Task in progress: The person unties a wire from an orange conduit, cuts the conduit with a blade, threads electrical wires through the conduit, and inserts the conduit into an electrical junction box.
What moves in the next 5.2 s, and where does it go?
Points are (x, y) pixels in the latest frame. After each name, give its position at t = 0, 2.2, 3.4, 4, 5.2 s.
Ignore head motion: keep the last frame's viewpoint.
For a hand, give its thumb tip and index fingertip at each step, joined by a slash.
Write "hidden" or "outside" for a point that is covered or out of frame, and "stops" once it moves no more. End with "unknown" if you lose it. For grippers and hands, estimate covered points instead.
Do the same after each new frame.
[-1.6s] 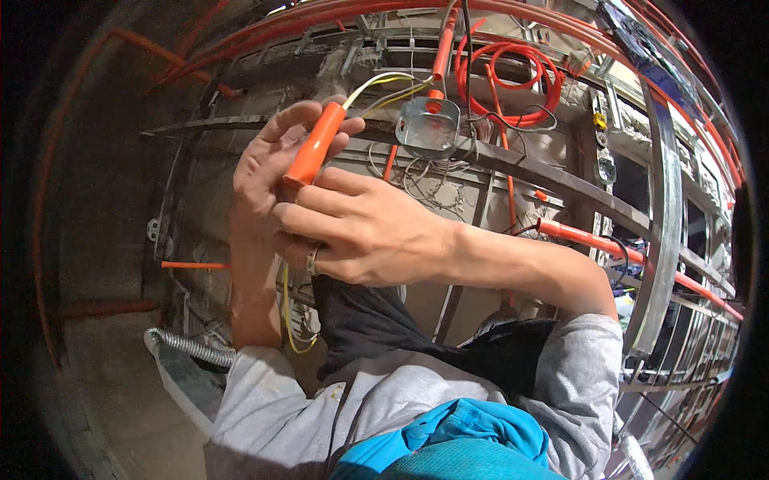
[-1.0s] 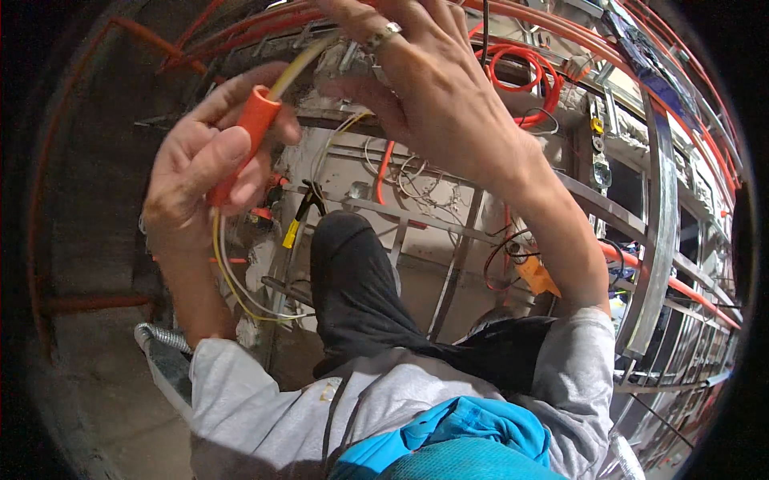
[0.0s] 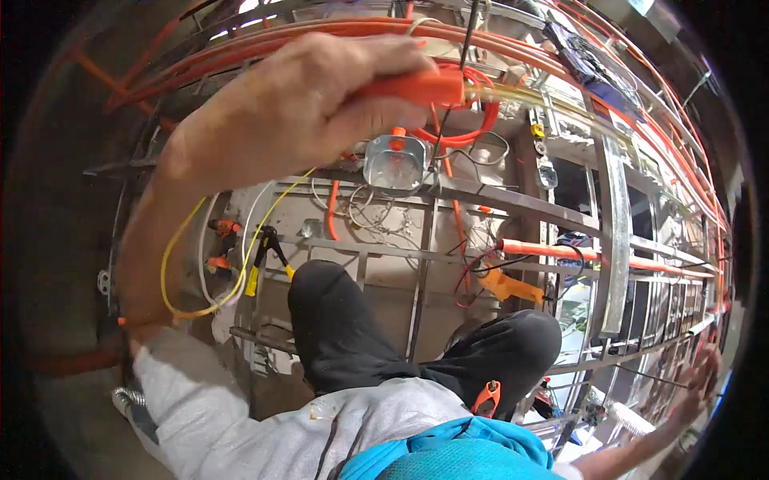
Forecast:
short orange conduit piece: (408, 88) (377, 124) (385, 123) (368, 118) (366, 103)
yellow and white wires: (523, 98) (445, 224) (374, 255) stops
left hand: (394, 103)/(416, 70) (396, 122)/(392, 115) (386, 117)/(396, 126) (376, 110)/(380, 127) (373, 85)/(379, 92)
right hand: (713, 366)/(716, 351) (699, 233)/(695, 218) (406, 106)/(409, 123) (378, 96)/(378, 107) (373, 80)/(371, 92)

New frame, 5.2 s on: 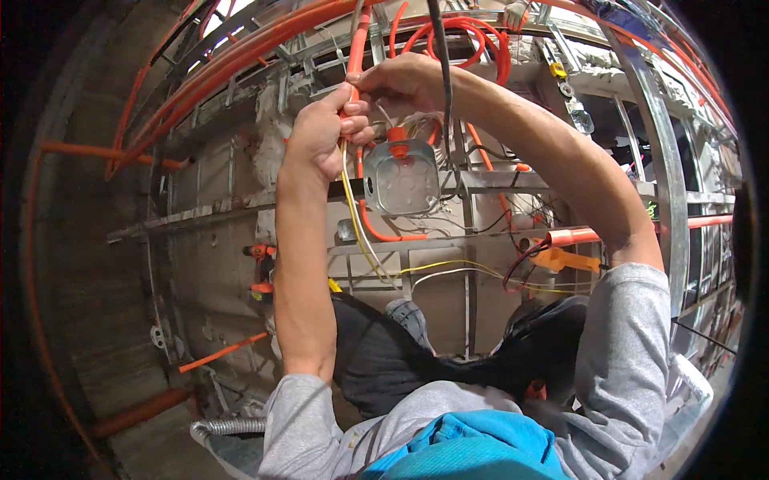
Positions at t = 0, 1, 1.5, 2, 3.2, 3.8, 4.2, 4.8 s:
short orange conduit piece: (350, 106) (383, 107) (383, 108) (386, 112) (373, 105) (372, 115) (379, 113) (379, 113)
yellow and white wires: (390, 275) (390, 275) (390, 275) (390, 275) (390, 275) (390, 275) (360, 251) (341, 330)
left hand: (351, 82)/(360, 86) (394, 101)/(415, 124) (389, 96)/(407, 119) (369, 114)/(406, 124) (372, 109)/(395, 120) (374, 140)/(386, 141) (369, 261)/(375, 264) (298, 243)/(315, 259)
right hand: (351, 72)/(353, 88) (368, 58)/(368, 73) (357, 64)/(360, 81) (351, 90)/(350, 87) (525, 121)/(518, 130) (394, 326)/(397, 297) (357, 306)/(363, 302) (561, 241)/(590, 173)

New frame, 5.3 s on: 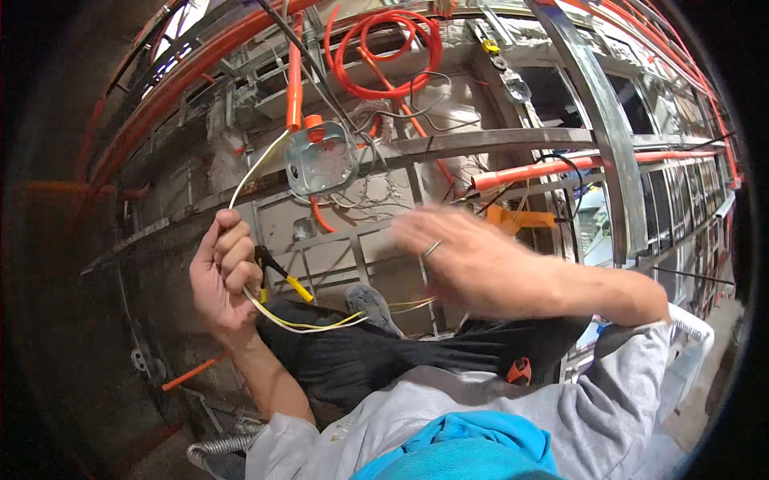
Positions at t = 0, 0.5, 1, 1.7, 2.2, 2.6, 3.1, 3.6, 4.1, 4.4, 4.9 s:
yellow and white wires: (282, 324) (261, 334) (233, 352) (256, 94) (319, 136) outside (72, 126) (50, 305) (42, 277) (79, 219) (89, 195)
left hand: (210, 224)/(217, 227) (195, 220)/(195, 205) (188, 366)/(178, 290) (91, 175)/(107, 195) (107, 176)/(120, 191) (128, 171)/(145, 180) (127, 193)/(143, 187) (237, 183)/(216, 132) (192, 57)/(201, 58) (168, 65)/(180, 62) (183, 33)/(189, 27)
right hand: (422, 297)/(397, 232) (312, 367)/(301, 351) (285, 403)/(300, 386) (539, 170)/(523, 170) (546, 222)/(543, 215) (607, 189)/(583, 169) (344, 77)/(318, 68) (263, 121)/(249, 108) (261, 75)/(240, 64) (317, 7)/outside (281, 81)/(295, 79)

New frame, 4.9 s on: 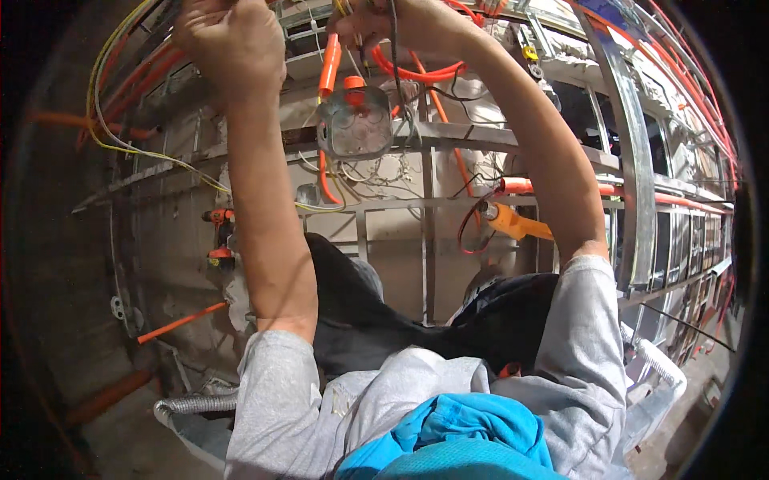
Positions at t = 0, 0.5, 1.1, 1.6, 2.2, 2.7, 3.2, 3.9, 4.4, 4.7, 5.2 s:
yellow and white wires: (96, 102) (130, 98) (150, 103) (160, 108) (171, 119) (170, 128) (183, 172) (199, 166) (200, 161) (178, 203) (223, 141)
left hand: outside outside outside outside (344, 8)/(348, 0) (341, 19)/(341, 15) (345, 40)/(335, 37) (400, 277)/(377, 270) (393, 228)/(373, 213) (295, 212)/(313, 182) (334, 120)/(312, 101)
right hand: (338, 29)/(351, 31) (347, 38)/(346, 41) (340, 38)/(343, 38) (339, 24)/(343, 30) (348, 34)/(345, 40) (336, 51)/(337, 53) (348, 52)/(353, 59) (358, 54)/(359, 57) (365, 62)/(363, 65) (353, 63)/(352, 64) (360, 74)/(356, 73)

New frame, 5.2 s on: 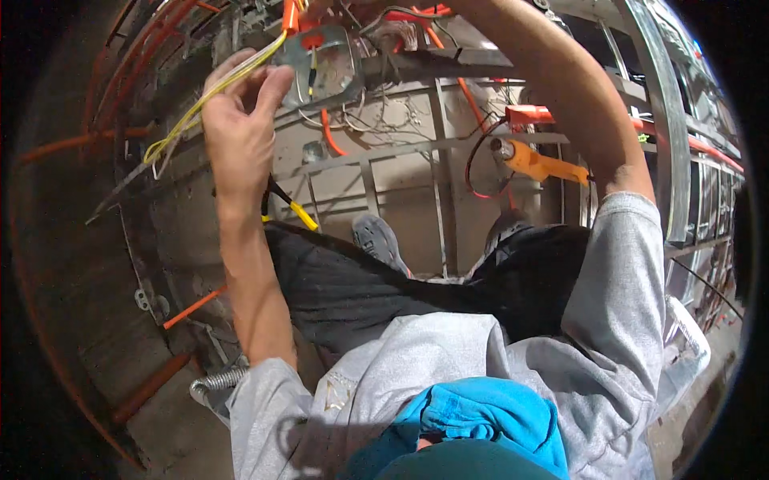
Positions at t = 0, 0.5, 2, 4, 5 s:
yellow and white wires: (186, 120) (186, 139) (197, 198) (178, 134) (296, 170)
left hand: (289, 69)/(266, 56) (323, 51)/(298, 41) (328, 59)/(311, 47) (312, 62)/(313, 68) (306, 339)/(300, 336)
right hand: (316, 16)/(318, 17) (330, 32)/(328, 23) (383, 172)/(359, 139) outside outside

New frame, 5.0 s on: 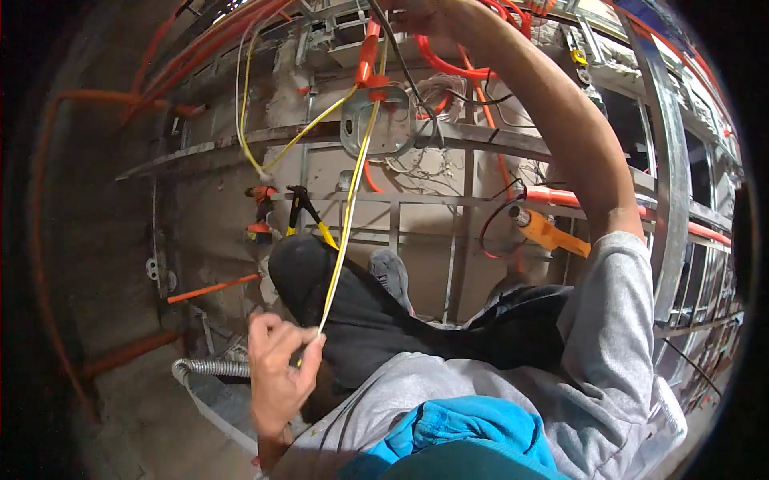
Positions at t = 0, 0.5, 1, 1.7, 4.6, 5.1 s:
yellow and white wires: (351, 204) (344, 228) (341, 207) (345, 167) (332, 168) (338, 135)
left hand: (319, 343)/(315, 339) (330, 386)/(326, 384) (343, 315)/(320, 255) (311, 221)/(315, 197) (308, 207)/(298, 196) (310, 164)/(311, 164)
right hand: outside/(371, 5) (342, 11)/(348, 13) (392, 18)/(391, 20) outside unknown

